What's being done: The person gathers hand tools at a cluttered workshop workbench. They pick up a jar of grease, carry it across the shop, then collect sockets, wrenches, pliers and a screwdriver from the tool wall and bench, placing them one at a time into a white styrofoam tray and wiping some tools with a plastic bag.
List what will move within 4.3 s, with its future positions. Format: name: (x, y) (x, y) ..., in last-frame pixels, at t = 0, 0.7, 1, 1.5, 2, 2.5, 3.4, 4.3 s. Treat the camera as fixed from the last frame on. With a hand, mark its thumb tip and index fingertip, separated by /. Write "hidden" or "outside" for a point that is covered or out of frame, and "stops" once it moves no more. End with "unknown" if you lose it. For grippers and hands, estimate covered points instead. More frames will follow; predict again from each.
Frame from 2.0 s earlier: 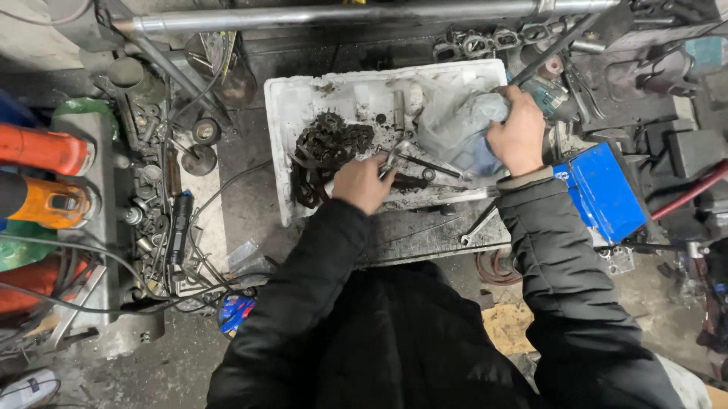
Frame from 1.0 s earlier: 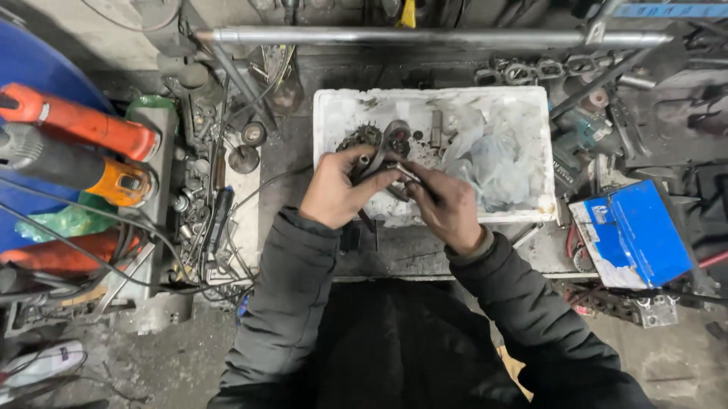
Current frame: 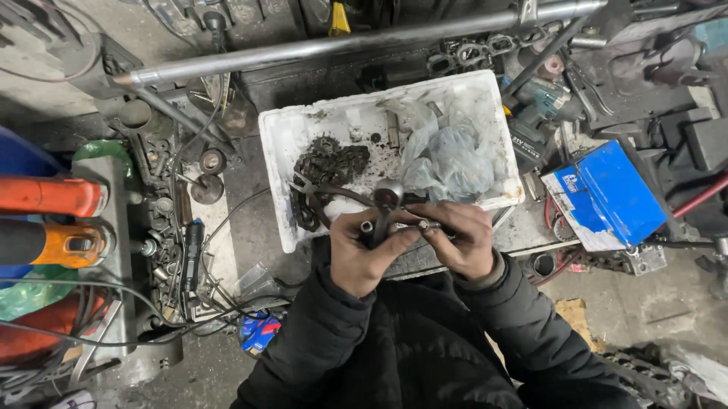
translucent plastic bag: (449, 157) (449, 157) (449, 157) (449, 157) (449, 157) (449, 157) (414, 150) (294, 171)
ratchet wrench with dark handle: (381, 225) (334, 217) (372, 237) (464, 217) (486, 202) (430, 215) (379, 130) (89, 176)
long dark extension bar: (430, 225) (424, 243) (431, 239) (592, 206) outside hidden hidden hidden
slim deep socket: (366, 228) (326, 227) hidden hidden hidden hidden hidden hidden
left hand: (410, 231)/(410, 220) (353, 215)/(356, 236) (394, 239)/(390, 232) (486, 216)/(484, 212) (511, 200)/(501, 191) (443, 201)/(442, 196) (406, 136)/(370, 132) (142, 197)/(140, 198)
right hand: (422, 226)/(416, 204) (438, 253)/(420, 228) (448, 252)/(439, 231) (602, 190)/(588, 191) outside outside (426, 166)/(439, 134) outside

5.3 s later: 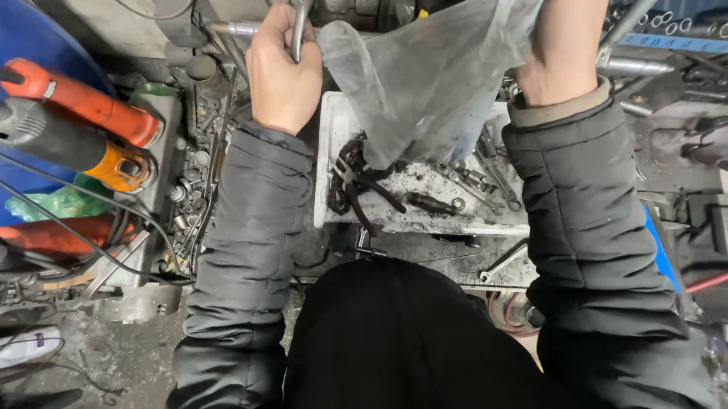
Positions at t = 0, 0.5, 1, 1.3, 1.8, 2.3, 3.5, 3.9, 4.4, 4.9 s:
translucent plastic bag: (423, 85) (408, 37) (206, 136) (257, 187) (262, 168) (263, 203) (275, 221) (277, 223) (260, 233) (255, 232)
ratchet wrench with dark handle: (299, 32) (171, 95) outside (191, 250) (218, 268) (198, 292) (204, 308) (205, 310) (206, 300) (230, 276)
left hand: (305, 39)/(307, 30) outside (21, 196)/(22, 204) (206, 253)/(202, 251) (222, 267)/(228, 257) (210, 283)/(212, 280) (211, 306)/(215, 295) (209, 311)/(214, 296) (214, 305)/(216, 294) (229, 268)/(251, 259)

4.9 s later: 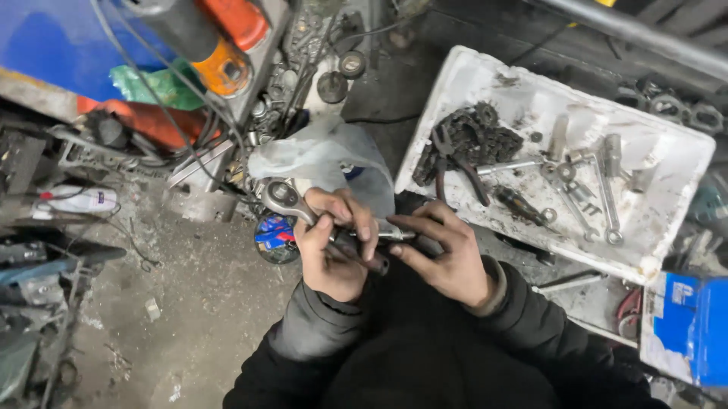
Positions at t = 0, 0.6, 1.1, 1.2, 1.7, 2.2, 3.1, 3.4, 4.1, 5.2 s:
ratchet wrench with dark handle: (324, 227) (516, 255) (400, 230) (371, 213) (402, 249) (489, 269) (587, 251) (557, 248) (523, 241) (358, 253)
small combination wrench: hidden hidden hidden hidden hidden hidden (438, 225) (438, 225) (438, 225) (412, 218)
chrome socket: (428, 231) (428, 231) (428, 231) (428, 231) (428, 231) (532, 199) outside outside hidden hidden
left hand: (326, 219)/(347, 216) (516, 261)/(533, 262) (402, 230)/(413, 218) (373, 221)/(377, 208) (411, 252)/(409, 244) (508, 272)/(504, 247) (610, 259)/(602, 247) (582, 251)/(574, 238) (547, 252)/(536, 228) (356, 230)/(366, 221)
right hand: (397, 252)/(397, 221) (445, 261)/(456, 227) (533, 240)/(523, 231) (536, 252)/(527, 246) (434, 249)/(441, 228) (492, 297)/(484, 285) outside outside (611, 261)/(599, 244) (401, 245)/(404, 234)

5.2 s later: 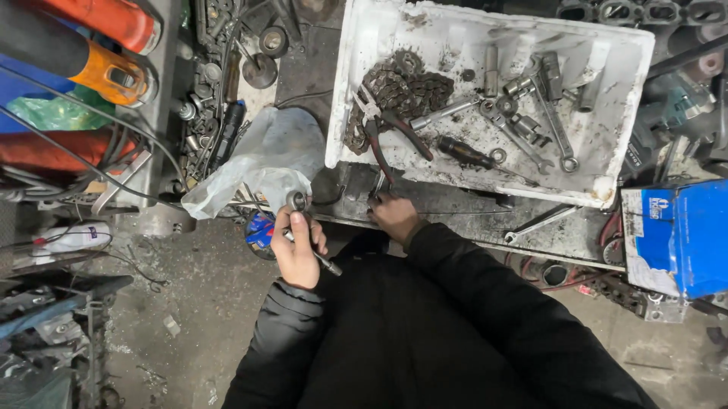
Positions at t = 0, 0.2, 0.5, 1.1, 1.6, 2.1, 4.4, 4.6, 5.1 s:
ratchet wrench with dark handle: (307, 236) (307, 235) (340, 223) (350, 234) (337, 218) (345, 216) (369, 123) (381, 178) (404, 204)
small combination wrench: (377, 187) (376, 187) (375, 197) (374, 225) (357, 202) (367, 201) hidden hidden (453, 194)
left hand: (298, 213)/(311, 202) (299, 213)/(313, 204) (350, 223)/(347, 206) (365, 240)/(361, 227) (356, 221)/(347, 219) (364, 217)/(362, 219) (363, 147)/(357, 152) (393, 183)/(387, 189) (425, 209)/(426, 215)
right hand: (370, 218)/(372, 206) (375, 218)/(372, 207) (398, 219)/(397, 208) (384, 194)/(402, 190) (388, 193)/(404, 192) (410, 241)/(405, 236) outside (439, 170)/(432, 157) (485, 180)/(471, 193)

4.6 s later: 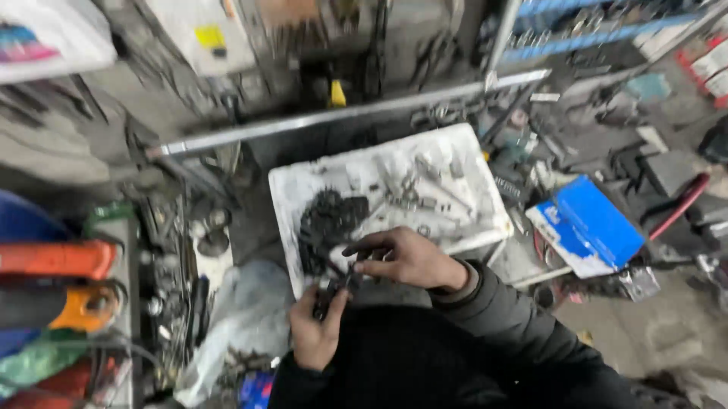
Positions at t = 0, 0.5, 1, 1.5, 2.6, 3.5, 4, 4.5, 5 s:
ratchet wrench with dark handle: (330, 290) (355, 302) (378, 300) (381, 313) (421, 274) (383, 285) (371, 295) (385, 307) (383, 309)
small combination wrench: hidden (387, 278) (411, 274) (450, 271) (469, 266) (433, 272) (421, 284) (424, 289) (419, 291)
slim deep socket: hidden (350, 322) (374, 317) hidden (413, 283) (376, 294) (363, 302) (374, 304) (366, 308)
left hand: (340, 290)/(339, 296) (371, 298)/(376, 303) (394, 296)/(398, 293) (386, 310)/(389, 296) (451, 282)/(434, 274) (412, 287)/(398, 279) (384, 293)/(385, 287) (382, 301)/(391, 290) (378, 303)/(386, 290)
right hand: (361, 267)/(354, 259) (401, 257)/(399, 271) (423, 268)/(418, 274) (460, 274)/(448, 260) (471, 264)/(463, 252) (460, 264)/(445, 260) (442, 283)/(429, 273) (429, 290)/(427, 283) (437, 297)/(431, 282)

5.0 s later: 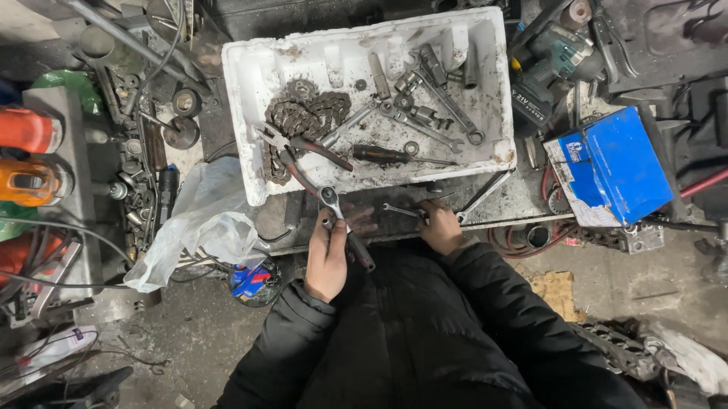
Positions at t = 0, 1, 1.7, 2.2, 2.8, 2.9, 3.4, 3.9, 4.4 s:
ratchet wrench with dark handle: (345, 227) (344, 229) (366, 203) (327, 158) (325, 162) (333, 177) (374, 152) (428, 140) (509, 126)
red-handled pliers: (293, 150) (293, 150) (293, 150) (294, 156) (297, 162) (305, 181) (315, 205) (326, 209) (338, 262)
black and orange screwdriver: (395, 157) (395, 157) (395, 157) (395, 157) (395, 157) (395, 157) (385, 149) (369, 137) (412, 138)
small combination wrench: (403, 211) (385, 213) stops
slim deep socket: (326, 224) (323, 231) (303, 220) (291, 200) (282, 194) hidden hidden hidden hidden
left hand: (340, 220)/(352, 207) (336, 228)/(349, 205) (312, 214)/(319, 198) (305, 192)/(296, 180) (298, 184)/(296, 173) (301, 194)/(300, 176) (322, 219)/(318, 207) (329, 221)/(318, 188) (354, 269)/(340, 263)
right hand: (419, 220)/(416, 204) (360, 264)/(351, 247) (400, 219)/(394, 202) (323, 169)/(332, 143) (318, 170)/(328, 151) (317, 183)/(325, 172) (373, 151)/(384, 145) (383, 154)/(389, 119) (454, 147)/(446, 114)

